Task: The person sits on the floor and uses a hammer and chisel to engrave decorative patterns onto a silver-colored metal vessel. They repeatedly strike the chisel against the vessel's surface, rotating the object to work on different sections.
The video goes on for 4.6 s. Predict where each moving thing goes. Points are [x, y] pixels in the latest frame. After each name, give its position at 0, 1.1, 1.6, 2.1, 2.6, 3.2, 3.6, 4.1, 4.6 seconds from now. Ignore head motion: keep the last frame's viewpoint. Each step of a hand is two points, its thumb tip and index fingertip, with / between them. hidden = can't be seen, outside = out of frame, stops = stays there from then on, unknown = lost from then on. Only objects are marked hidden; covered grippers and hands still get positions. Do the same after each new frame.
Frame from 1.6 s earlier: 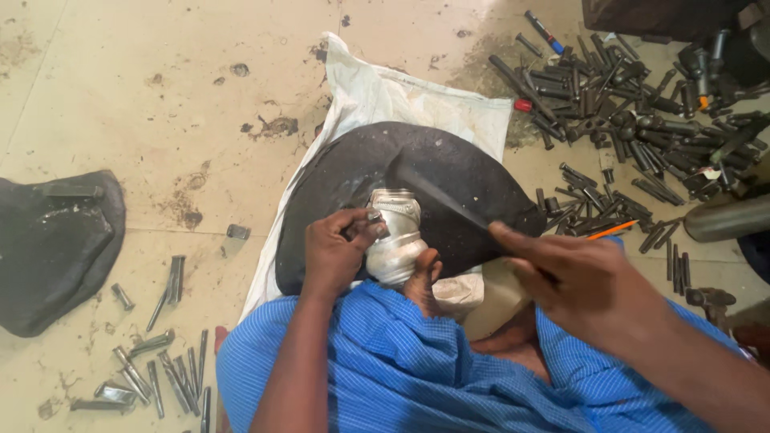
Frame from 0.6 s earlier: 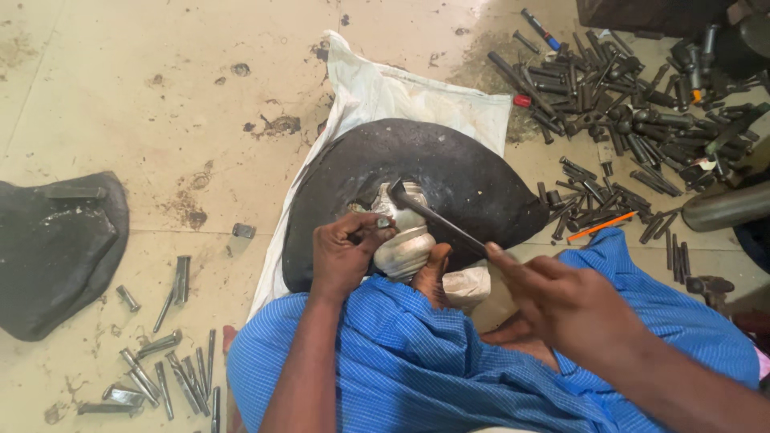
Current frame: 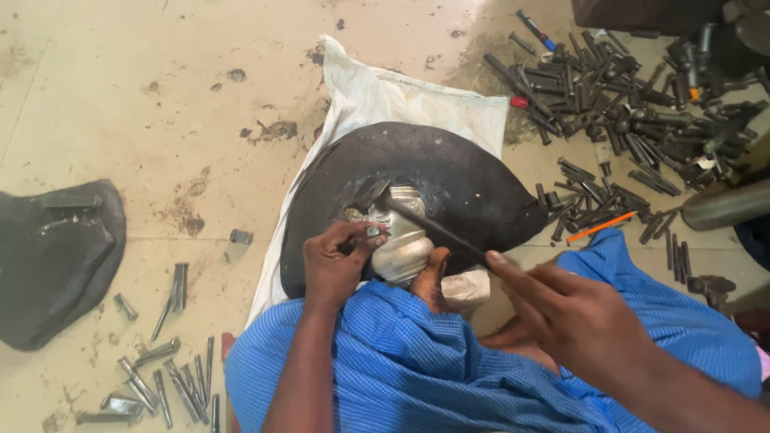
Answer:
small black-handled hammer: [433, 227] [500, 187] [490, 200] [482, 228] [520, 199] [520, 121] [487, 146] [490, 144] [505, 122]
short steel chisel: [372, 232] [395, 217] [408, 210] [414, 207] [425, 203] [397, 206] [391, 209] [374, 212] [394, 208]
left hand: [381, 239]/[376, 227] [403, 226]/[393, 211] [413, 221]/[402, 207] [418, 220]/[409, 204] [429, 217]/[415, 209] [403, 212]/[389, 200] [399, 215]/[390, 205] [388, 223]/[379, 213] [402, 218]/[388, 204]
right hand: [501, 323]/[492, 258] [525, 275]/[521, 232] [538, 277]/[534, 239] [544, 279]/[539, 246] [554, 279]/[552, 244] [580, 212]/[574, 160] [556, 225]/[546, 185] [565, 229]/[557, 192] [573, 224]/[569, 180]

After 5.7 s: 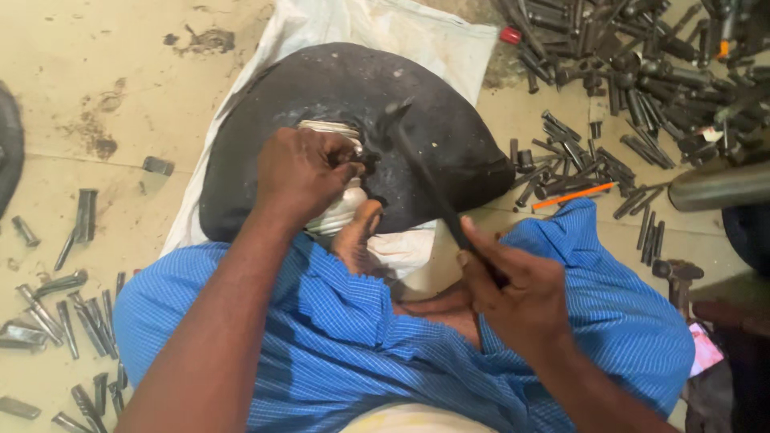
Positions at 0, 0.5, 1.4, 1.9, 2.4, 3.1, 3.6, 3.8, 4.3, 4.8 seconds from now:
small black-handled hammer: [431, 186] [424, 191] [440, 202] [432, 206] [435, 207] [441, 207] [439, 218] [442, 215] [439, 216] [437, 219]
short steel chisel: [356, 153] [351, 157] [368, 154] [374, 155] [379, 152] [398, 151] [412, 150] [340, 85] [323, 82] [223, 102]
engraved silver vessel: [337, 186] [337, 186] [337, 186] [337, 186] [337, 186] [337, 186] [337, 186] [337, 186] [332, 185] [305, 190]
left hand: [360, 169]/[349, 156] [354, 170]/[345, 156] [365, 171]/[363, 156] [365, 170]/[360, 157] [363, 157]/[361, 154] [376, 148]/[372, 156] [393, 146]/[388, 152] [339, 106]/[325, 101] [333, 89]/[312, 78] [248, 99]/[231, 96]
right hand: [466, 265]/[467, 227] [462, 275]/[457, 233] [457, 279]/[461, 245] [448, 280]/[451, 247] [445, 280]/[447, 243] [455, 268]/[455, 237] [451, 263]/[446, 237] [455, 260]/[448, 238] [457, 253]/[445, 243] [447, 251]/[435, 244]

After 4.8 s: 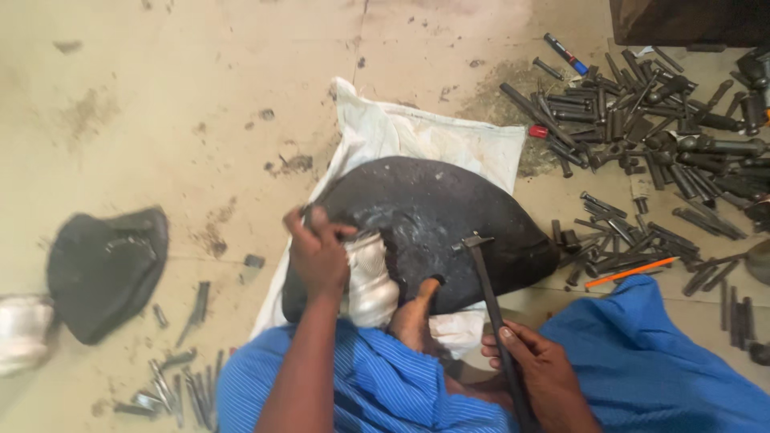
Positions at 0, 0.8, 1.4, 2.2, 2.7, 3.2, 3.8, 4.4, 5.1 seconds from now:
small black-handled hammer: [491, 301] [482, 297] [478, 302] [428, 261] [379, 235] [373, 206] [426, 212] [501, 240] [309, 256]
short steel chisel: [306, 214] [371, 191] [346, 238] [311, 304] [319, 293] [336, 275] [323, 275] [340, 245] [335, 251]
engraved silver vessel: [367, 279] [383, 263] [361, 300] [367, 308] [365, 285] [373, 261] [372, 260] [378, 259] [378, 259]
left hand: [323, 211]/[311, 209] [373, 195]/[364, 194] [298, 305]/[317, 292] [316, 308]/[318, 315] [326, 293]/[323, 297] [345, 277]/[338, 281] [328, 279]/[324, 276] [355, 257]/[352, 244] [355, 258]/[354, 248]
right hand: [504, 334]/[491, 326] [493, 337]/[487, 325] [472, 338]/[464, 335] [432, 320]/[428, 298] [370, 267]/[374, 246] [375, 249]/[381, 225] [434, 267]/[434, 243] [533, 311]/[537, 270] [364, 295]/[324, 241]

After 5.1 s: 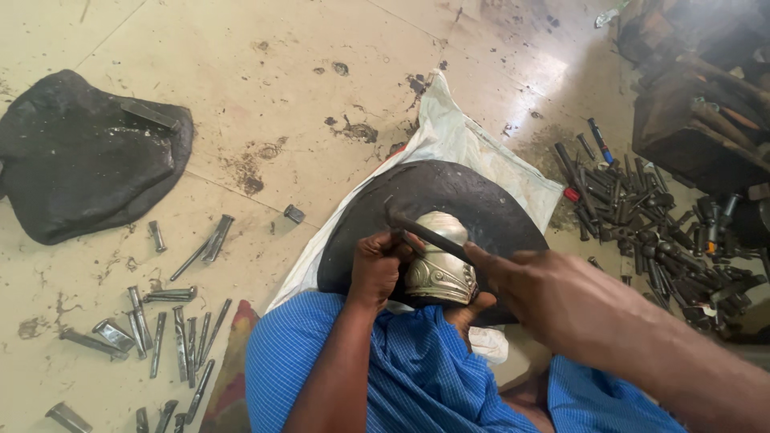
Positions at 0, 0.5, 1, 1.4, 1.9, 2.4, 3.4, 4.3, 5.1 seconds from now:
small black-handled hammer: [439, 242] [448, 206] [461, 254] [493, 240] [490, 270] [489, 288] [553, 304] [538, 290] [518, 303]
short steel chisel: [396, 238] [407, 239] [411, 245] [420, 248] [426, 253] [430, 256] [426, 254] [436, 263] [441, 268]
left hand: [412, 251]/[422, 243] [408, 254]/[424, 246] [416, 256]/[427, 249] [419, 256]/[430, 246] [424, 263]/[434, 245] [428, 264]/[436, 247] [428, 261]/[434, 250] [433, 269]/[439, 257] [440, 276]/[442, 263]
right hand: [499, 298]/[461, 233] [528, 298]/[495, 239] [539, 333]/[515, 279] [550, 344]/[539, 285] [550, 365]/[540, 304] [563, 381]/[559, 333] [573, 377]/[583, 330] [553, 373]/[570, 323] [544, 383]/[551, 346]

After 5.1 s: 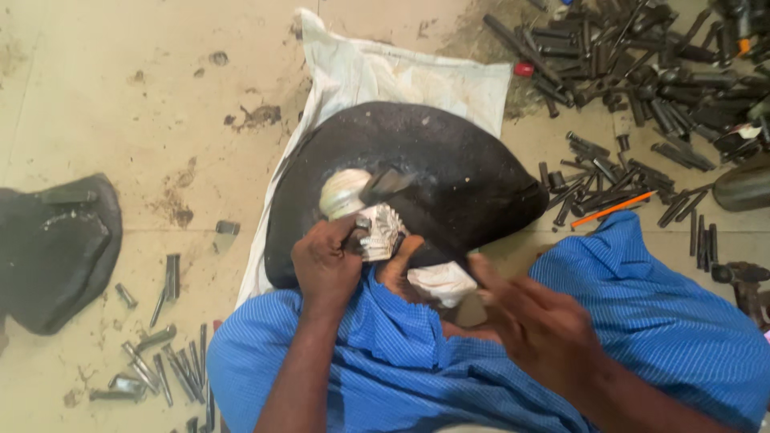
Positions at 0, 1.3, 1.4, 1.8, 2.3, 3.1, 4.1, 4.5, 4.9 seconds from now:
small black-handled hammer: [436, 231] [490, 234] [555, 224] [503, 252] [490, 244] [477, 273] [489, 272] [494, 269] [496, 266]
short steel chisel: [361, 223] [363, 228] [364, 229] [369, 229] [378, 230] [388, 233] [272, 174] [327, 145] [307, 164]
engraved silver vessel: [363, 214] [363, 214] [363, 214] [363, 214] [363, 214] [363, 214] [363, 214] [367, 221] [368, 231]
left hand: [362, 231]/[359, 217] [371, 228]/[360, 220] [372, 228]/[362, 221] [369, 237]/[368, 223] [366, 239]/[374, 223] [372, 247]/[383, 226] [285, 173]/[286, 169] [330, 151]/[324, 148] [312, 169]/[310, 170]
right hand: [486, 303]/[479, 264] [519, 320]/[527, 273] [528, 320]/[538, 271] [503, 311]/[512, 264] [501, 311]/[505, 284] [490, 324]/[493, 293] [508, 304]/[499, 282] [504, 293]/[502, 273] [505, 291]/[501, 272]

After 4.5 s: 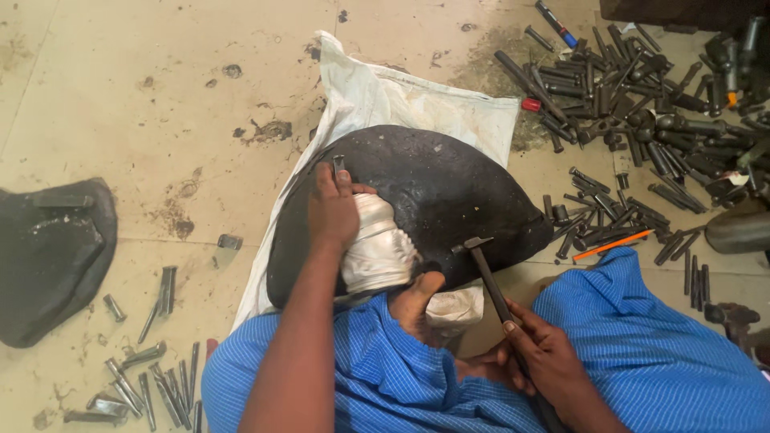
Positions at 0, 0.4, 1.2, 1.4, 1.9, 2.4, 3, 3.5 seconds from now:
short steel chisel: [339, 165] [319, 183] [315, 187] [308, 191] [314, 189] [306, 202] [348, 174] [305, 206]
engraved silver vessel: [375, 244] [375, 255] [376, 253] [373, 253] [372, 252] [372, 251] [377, 252] [369, 268]
left hand: [343, 172]/[336, 168] [324, 188]/[321, 189] [320, 194]/[325, 195] [317, 196]/[326, 199] [319, 194]/[330, 199] [312, 201]/[323, 204] [347, 176]/[355, 187] [311, 211]/[319, 217]
right hand: [507, 324]/[504, 302] [508, 321]/[503, 301] [498, 335]/[504, 308] [499, 336]/[507, 307] [504, 337]/[518, 306] [518, 320]/[517, 312] [514, 324]/[518, 302] [497, 338]/[496, 316]

